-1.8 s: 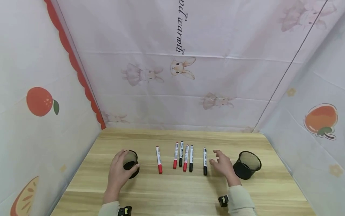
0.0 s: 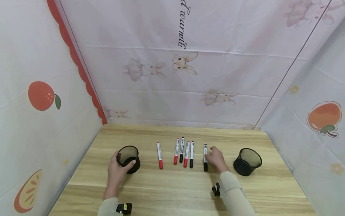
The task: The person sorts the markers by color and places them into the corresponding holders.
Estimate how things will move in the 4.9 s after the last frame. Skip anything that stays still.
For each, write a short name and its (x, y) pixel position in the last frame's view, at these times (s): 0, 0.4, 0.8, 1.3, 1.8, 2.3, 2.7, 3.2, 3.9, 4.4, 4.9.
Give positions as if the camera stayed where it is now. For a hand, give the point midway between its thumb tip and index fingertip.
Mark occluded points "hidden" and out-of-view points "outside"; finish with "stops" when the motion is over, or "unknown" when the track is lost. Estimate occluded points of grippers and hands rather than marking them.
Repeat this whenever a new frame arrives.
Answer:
black-capped white marker: (205, 158) (205, 158) (207, 157) (206, 157) (201, 154) (197, 149) (193, 148) (186, 147) (178, 145) (170, 146) (163, 146)
right hand: (206, 151) (203, 156) (204, 156) (204, 152) (200, 149) (196, 147) (192, 147) (184, 145) (177, 144) (170, 145) (163, 145)

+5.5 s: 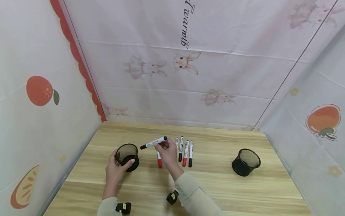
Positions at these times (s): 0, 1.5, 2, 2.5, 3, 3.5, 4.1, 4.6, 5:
black-capped white marker: (154, 143) (139, 149) (136, 150) (133, 152) (131, 154) stops
right hand: (154, 143) (139, 148) (137, 150) (137, 150) (139, 150) (141, 152) (148, 159) (158, 156) (166, 155)

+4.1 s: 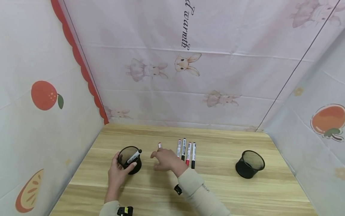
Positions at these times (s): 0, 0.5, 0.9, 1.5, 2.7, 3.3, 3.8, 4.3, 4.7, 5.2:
black-capped white marker: (194, 155) (194, 155) (194, 155) (194, 155) (195, 156) (198, 157) (195, 155) (191, 154) (188, 153) (184, 151)
right hand: (150, 162) (160, 159) (168, 158) (179, 156) (190, 155) (193, 155) (190, 152) (187, 148) (185, 146) (182, 146)

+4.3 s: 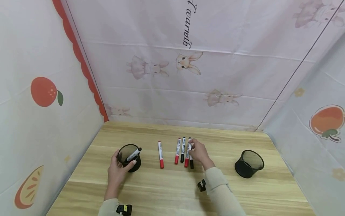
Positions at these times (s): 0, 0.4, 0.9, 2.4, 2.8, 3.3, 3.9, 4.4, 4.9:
black-capped white marker: (191, 153) (187, 152) (184, 149) (174, 147) (170, 148) (166, 149) (158, 148) (152, 149) (149, 151)
right hand: (186, 147) (185, 144) (182, 144) (174, 144) (169, 145) (166, 146) (160, 147) (154, 148) (151, 151)

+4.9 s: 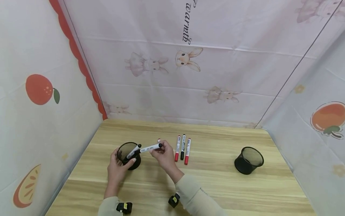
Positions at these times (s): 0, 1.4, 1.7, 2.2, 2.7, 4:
black-capped white marker: (148, 149) (133, 154) stops
right hand: (151, 149) (140, 150) (141, 150) (143, 154) (155, 158) (169, 151)

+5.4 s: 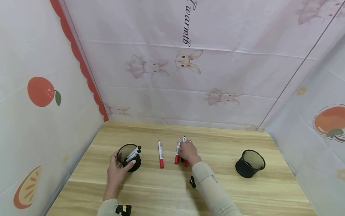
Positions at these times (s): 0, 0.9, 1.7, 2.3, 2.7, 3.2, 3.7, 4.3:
black-capped white marker: (183, 149) (182, 148) (182, 144) (176, 146) (172, 148) (168, 149) (167, 149) (162, 153)
right hand: (178, 150) (178, 150) (177, 145) (173, 147) (170, 149) (168, 146) (167, 144) (163, 147)

